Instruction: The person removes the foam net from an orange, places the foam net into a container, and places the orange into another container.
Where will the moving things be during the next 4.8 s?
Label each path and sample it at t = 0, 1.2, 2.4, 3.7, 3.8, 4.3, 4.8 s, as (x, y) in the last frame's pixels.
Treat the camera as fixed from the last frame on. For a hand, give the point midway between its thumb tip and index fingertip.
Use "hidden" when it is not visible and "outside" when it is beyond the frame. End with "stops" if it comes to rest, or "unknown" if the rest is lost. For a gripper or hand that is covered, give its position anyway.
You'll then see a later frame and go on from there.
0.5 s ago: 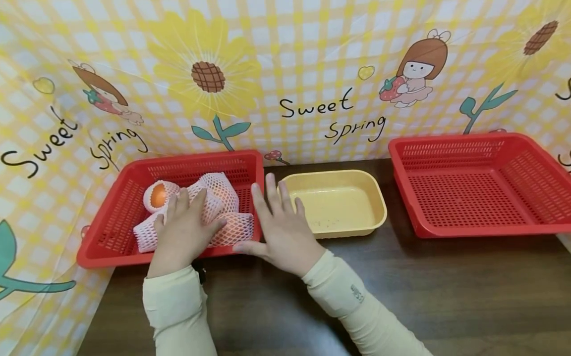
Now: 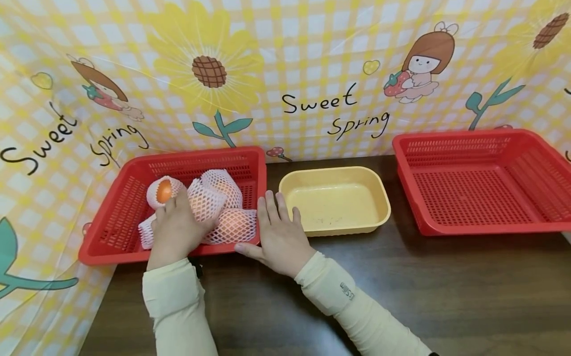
orange: (202, 206) (284, 219) (347, 280) (388, 236) (391, 234) (419, 215) (439, 200)
white foam net: (203, 203) (293, 212) (350, 275) (335, 230) (333, 218) (330, 175) (328, 205)
left hand: (194, 203) (271, 205) (329, 258) (296, 224) (292, 213) (293, 175) (294, 196)
right hand: (240, 220) (292, 201) (328, 263) (351, 230) (353, 226) (383, 205) (405, 187)

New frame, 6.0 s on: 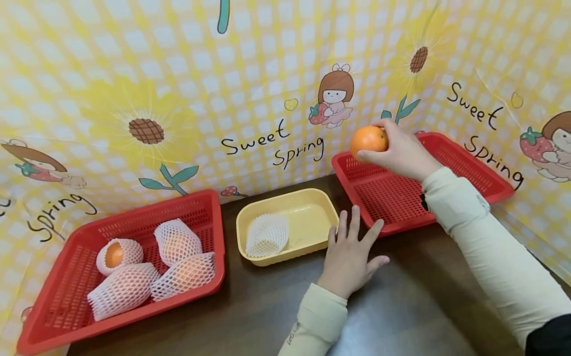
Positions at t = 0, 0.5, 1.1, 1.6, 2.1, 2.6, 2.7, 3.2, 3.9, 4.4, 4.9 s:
orange: (368, 143) (350, 164) (354, 180) stops
orange: (126, 289) (126, 289) (126, 289) (126, 289) (126, 289) (126, 289) (126, 289) (130, 278) (138, 269) (131, 257) (125, 247)
white foam net: (122, 291) (122, 291) (122, 291) (122, 291) (122, 291) (122, 291) (122, 291) (128, 277) (136, 269) (129, 256) (124, 247)
left hand: (375, 237) (375, 241) (374, 242) (340, 232) (213, 235) (114, 257) (103, 261) (107, 270) (127, 266) (127, 254) (122, 245)
right hand: (354, 141) (338, 162) (342, 177) (332, 165) (266, 196) (184, 252) (180, 257) (184, 261) stops

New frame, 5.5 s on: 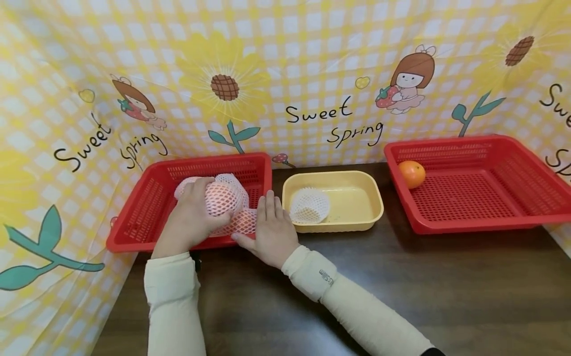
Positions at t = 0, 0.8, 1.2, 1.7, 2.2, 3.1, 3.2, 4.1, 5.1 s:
orange: (220, 200) (224, 214) (228, 216) (233, 218) (264, 227) (313, 271) (314, 274) (307, 272) (300, 271)
white foam net: (223, 200) (230, 216) (235, 219) (240, 221) (273, 229) (320, 273) (320, 275) (312, 272) (303, 271)
left hand: (215, 198) (214, 209) (218, 210) (223, 213) (253, 222) (303, 264) (303, 266) (296, 264) (278, 266)
right hand: (240, 215) (245, 220) (259, 224) (280, 226) (303, 231) (329, 252) (325, 259) (299, 286) (310, 270)

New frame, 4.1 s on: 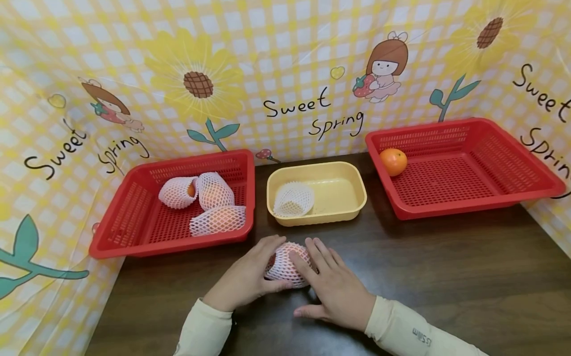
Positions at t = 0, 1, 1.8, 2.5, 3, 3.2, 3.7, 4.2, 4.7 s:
orange: (286, 265) (280, 264) (281, 263) (295, 258) (315, 250) (320, 250) (332, 256) (340, 259) (342, 262)
white foam net: (288, 265) (280, 264) (280, 262) (282, 260) (279, 254) (272, 251) (286, 234) (309, 199) (335, 181)
left hand: (280, 259) (263, 262) (260, 261) (256, 264) (248, 256) (242, 253) (253, 236) (279, 216) (309, 205)
right hand: (283, 280) (293, 263) (287, 248) (284, 255) (299, 248) (304, 248) (317, 253) (323, 256) (326, 259)

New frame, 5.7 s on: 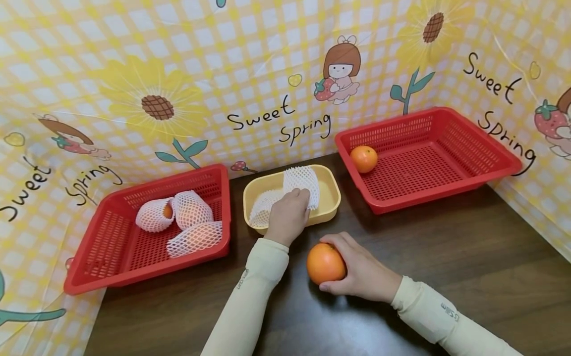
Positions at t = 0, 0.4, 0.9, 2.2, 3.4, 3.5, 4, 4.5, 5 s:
orange: (326, 264) (326, 263) (324, 264) (373, 234) (395, 129) (393, 127) (387, 143) (383, 153) (385, 156)
left hand: (296, 206) (298, 208) (304, 209) (361, 216) (359, 221) stops
right hand: (309, 263) (310, 262) (307, 263) (357, 231) (382, 126) (381, 125) (376, 137) (374, 148) (374, 153)

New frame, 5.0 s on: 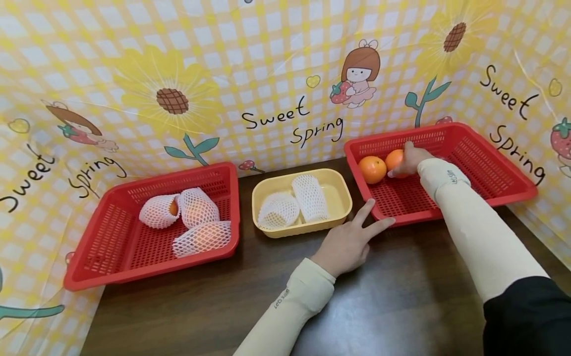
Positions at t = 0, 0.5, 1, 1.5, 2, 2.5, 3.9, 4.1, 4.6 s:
orange in white foam net: (160, 212) (160, 212) (160, 212) (160, 212) (160, 212) (160, 212) (176, 205) stops
left hand: (368, 230) (367, 230) (368, 229) (368, 233) (326, 236) (245, 228) (168, 203) (169, 205) (167, 207)
right hand: (386, 159) (387, 160) (388, 160) (390, 149) (342, 151) (256, 192) unknown

